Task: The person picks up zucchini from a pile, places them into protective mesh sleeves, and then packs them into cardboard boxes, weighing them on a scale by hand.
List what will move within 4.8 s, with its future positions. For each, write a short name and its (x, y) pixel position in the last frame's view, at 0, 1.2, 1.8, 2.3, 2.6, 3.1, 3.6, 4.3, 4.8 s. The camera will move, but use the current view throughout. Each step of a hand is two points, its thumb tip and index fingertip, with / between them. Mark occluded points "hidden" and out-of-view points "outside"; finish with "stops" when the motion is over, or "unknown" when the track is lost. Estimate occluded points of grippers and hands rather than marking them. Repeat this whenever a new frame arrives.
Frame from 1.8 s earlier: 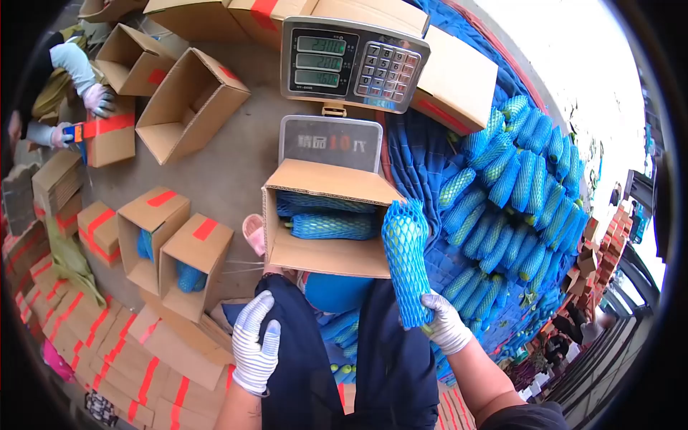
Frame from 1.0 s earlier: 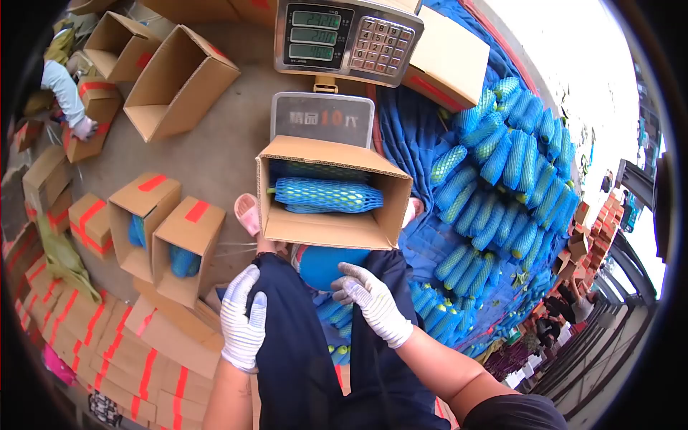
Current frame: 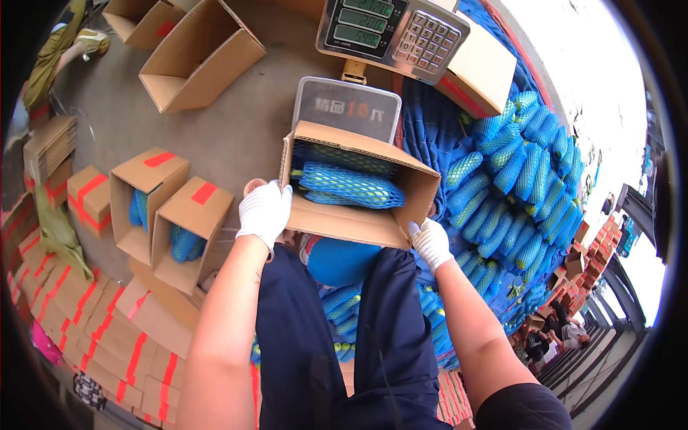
open cardboard box with red tape: (358, 186) (144, 138) stops
open cardboard box with red tape: (201, 56) (201, 56) (201, 56) (199, 52) (198, 63) (332, 162) (376, 181) (369, 181) (369, 181)
zucchini in blue mesh sleeve: (349, 186) (130, 135) stops
zucchini in blue mesh sleeve: hidden hidden hidden hidden (494, 121) (494, 121) (502, 115) (537, 161) (412, 206)
left hand: (288, 187)/(273, 192) (269, 344)/(256, 337) (278, 394)/(264, 392) (201, 100)/(183, 74) (168, 133)/(164, 114) (330, 265)/(344, 259) (418, 255)/(412, 233) (541, 183)/(525, 149) (402, 222)/(411, 185)
right hand: (409, 225)/(418, 221) (394, 314)/(405, 297) (430, 352)/(428, 344) (442, 214)/(446, 194) (447, 253)/(455, 234) (491, 228)/(495, 220) (483, 126)/(503, 112) (492, 118)/(512, 122) (500, 125)/(500, 122)

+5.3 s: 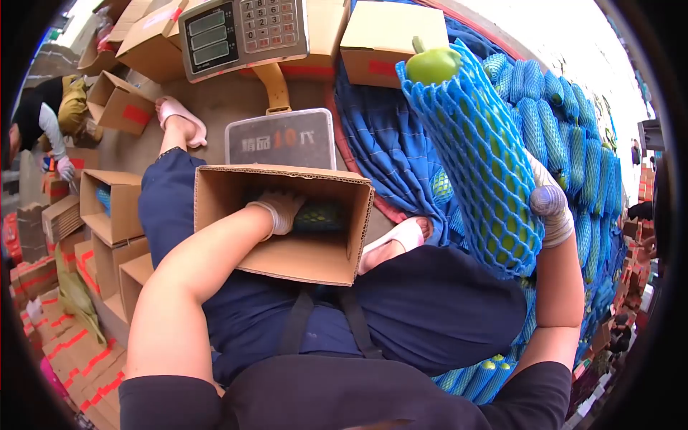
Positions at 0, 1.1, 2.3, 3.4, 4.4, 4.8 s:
zucchini in blue mesh sleeve: (314, 217) (294, 182) hidden hidden hidden hidden
zucchini in blue mesh sleeve: (473, 161) (298, 217) hidden hidden hidden hidden
zucchini in blue mesh sleeve: hidden hidden (532, 116) (100, 225) (226, 176) (274, 186)
zucchini in blue mesh sleeve: hidden hidden hidden (289, 196) (290, 222) (290, 222)
left hand: (288, 226)/(299, 198) (285, 203)/(294, 181) (482, 126)/(440, 95) (104, 248)/(92, 178) (267, 228)/(244, 150) (275, 210)/(280, 162)
right hand: (539, 198)/(479, 133) (505, 162)/(517, 149) (546, 137)/(520, 109) (326, 219)/(333, 155) (359, 174)/(359, 121) (377, 186)/(382, 114)

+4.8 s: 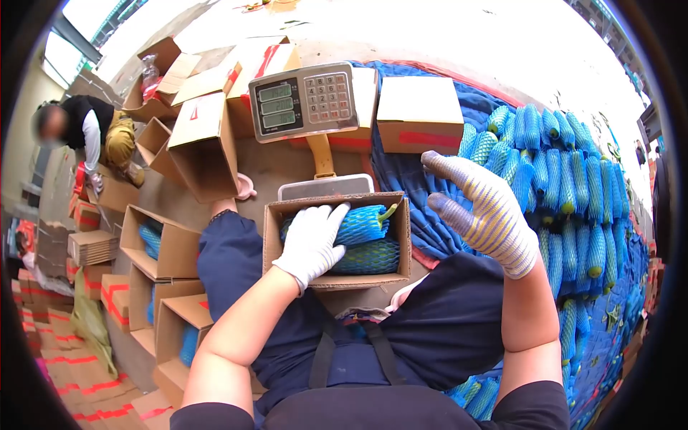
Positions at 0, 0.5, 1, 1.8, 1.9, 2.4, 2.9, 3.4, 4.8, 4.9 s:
zucchini in blue mesh sleeve: (346, 225) (335, 233) (359, 222) (348, 223) (335, 204) (271, 253) (202, 265) (211, 222) (593, 184) (592, 182)
zucchini in blue mesh sleeve: hidden hidden hidden (447, 390) (448, 387) (451, 391) (355, 234) (312, 221) (365, 217) (363, 218)
left hand: (342, 247)/(347, 209) (264, 229)/(255, 208) (341, 241)/(342, 203) (329, 223)/(325, 187) (323, 189)/(314, 158) (242, 237)/(252, 193) (156, 267)/(188, 226) (187, 222)/(225, 196) (349, 246)/(350, 200) (347, 247)/(349, 203)
right hand: (434, 199)/(433, 160) (425, 218)/(424, 183) (500, 173)/(493, 146) (462, 403)/(470, 399) (440, 399)/(451, 392) (458, 390)/(447, 383) (393, 270)/(381, 215) (343, 238)/(337, 182) (624, 202)/(582, 151) (591, 193)/(592, 171)

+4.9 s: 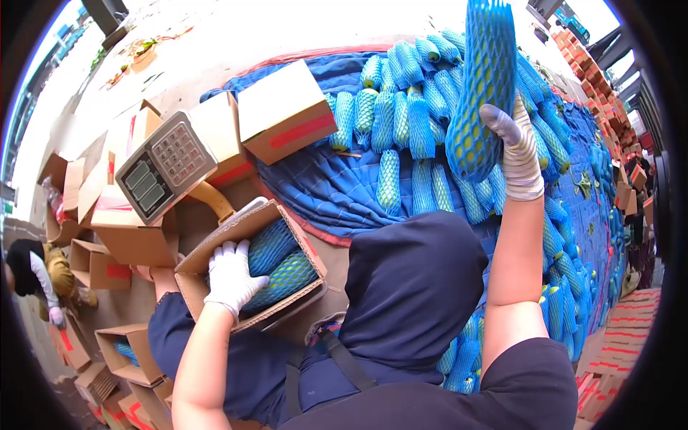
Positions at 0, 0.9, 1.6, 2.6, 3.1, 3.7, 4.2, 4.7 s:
open cardboard box with red tape: (253, 267) (253, 267) (253, 267) (253, 267) (253, 267) (253, 267) (244, 276) (143, 335)
pale cardboard box with red tape: (285, 111) (285, 111) (289, 105) (298, 97) stops
zucchini in blue mesh sleeve: (283, 279) (283, 279) (283, 279) (283, 279) (283, 279) (283, 279) (269, 290) hidden
zucchini in blue mesh sleeve: (267, 247) (254, 289) (256, 275) (158, 296) (151, 361) (175, 353) (227, 277) (138, 343)
zucchini in blue mesh sleeve: (343, 120) (341, 120) (340, 150) (356, 168) (297, 299) (275, 304) (308, 169) (245, 194)
left hand: (265, 283)/(244, 242) (269, 298)/(252, 265) (273, 290)/(243, 260) (166, 290)/(173, 291) (140, 384)/(142, 337) (164, 389)/(178, 345) (197, 307)/(194, 316) (139, 375)/(144, 375)
right hand: (485, 106)/(479, 77) (329, 138)/(353, 134) (324, 121)/(328, 115) (368, 146)/(350, 161) (261, 316)/(257, 312) (238, 404)/(217, 324) (266, 179)/(256, 157) (199, 208)/(221, 186)

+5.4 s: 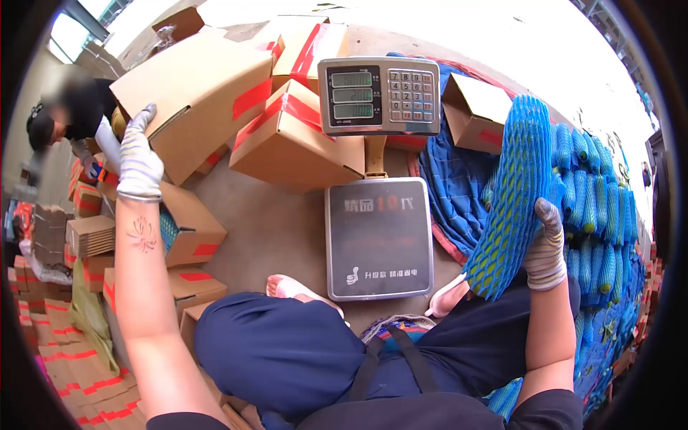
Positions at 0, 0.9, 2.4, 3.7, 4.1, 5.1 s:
open cardboard box with red tape: (193, 102) (420, 233) (401, 251) stops
zucchini in blue mesh sleeve: (512, 197) (427, 277) hidden hidden hidden hidden
zucchini in blue mesh sleeve: (520, 164) (520, 164) (520, 164) (520, 164) (520, 164) (507, 146)
left hand: (148, 118)/(145, 106) (381, 291)/(390, 285) (467, 268)/(459, 268) (404, 260)/(416, 229) (410, 247)/(405, 238) (394, 247)/(389, 247)
right hand: (545, 200)/(508, 178) (446, 307)/(440, 258) (516, 194)/(505, 195) (513, 223)/(525, 220) (516, 184)/(526, 176) (498, 164)/(516, 158)

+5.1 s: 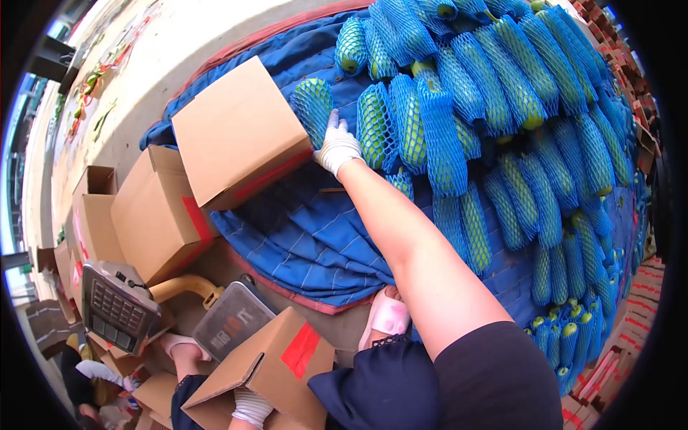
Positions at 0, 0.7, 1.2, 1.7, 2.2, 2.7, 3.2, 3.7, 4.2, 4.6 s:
zucchini in blue mesh sleeve: (314, 110) (400, 224) (256, 421) (263, 419) (281, 406) (275, 407) (269, 408) stops
zucchini in blue mesh sleeve: (512, 77) (512, 77) (512, 77) (512, 77) (512, 77) (516, 77) (509, 73) outside outside outside
left hand: (261, 368)/(267, 356) (245, 410)/(233, 390) outside/(171, 422) (263, 420)/(252, 401) (273, 419)/(262, 397) (264, 413)/(256, 394) (260, 421)/(251, 401) outside/(197, 426) outside outside
right hand: (314, 152)/(340, 113) (455, 260)/(380, 245) outside/(242, 410) outside (428, 206)/(446, 158) (520, 109)/(549, 108) (519, 80)/(519, 92) outside/(328, 421) outside/(227, 429) outside/(234, 423)

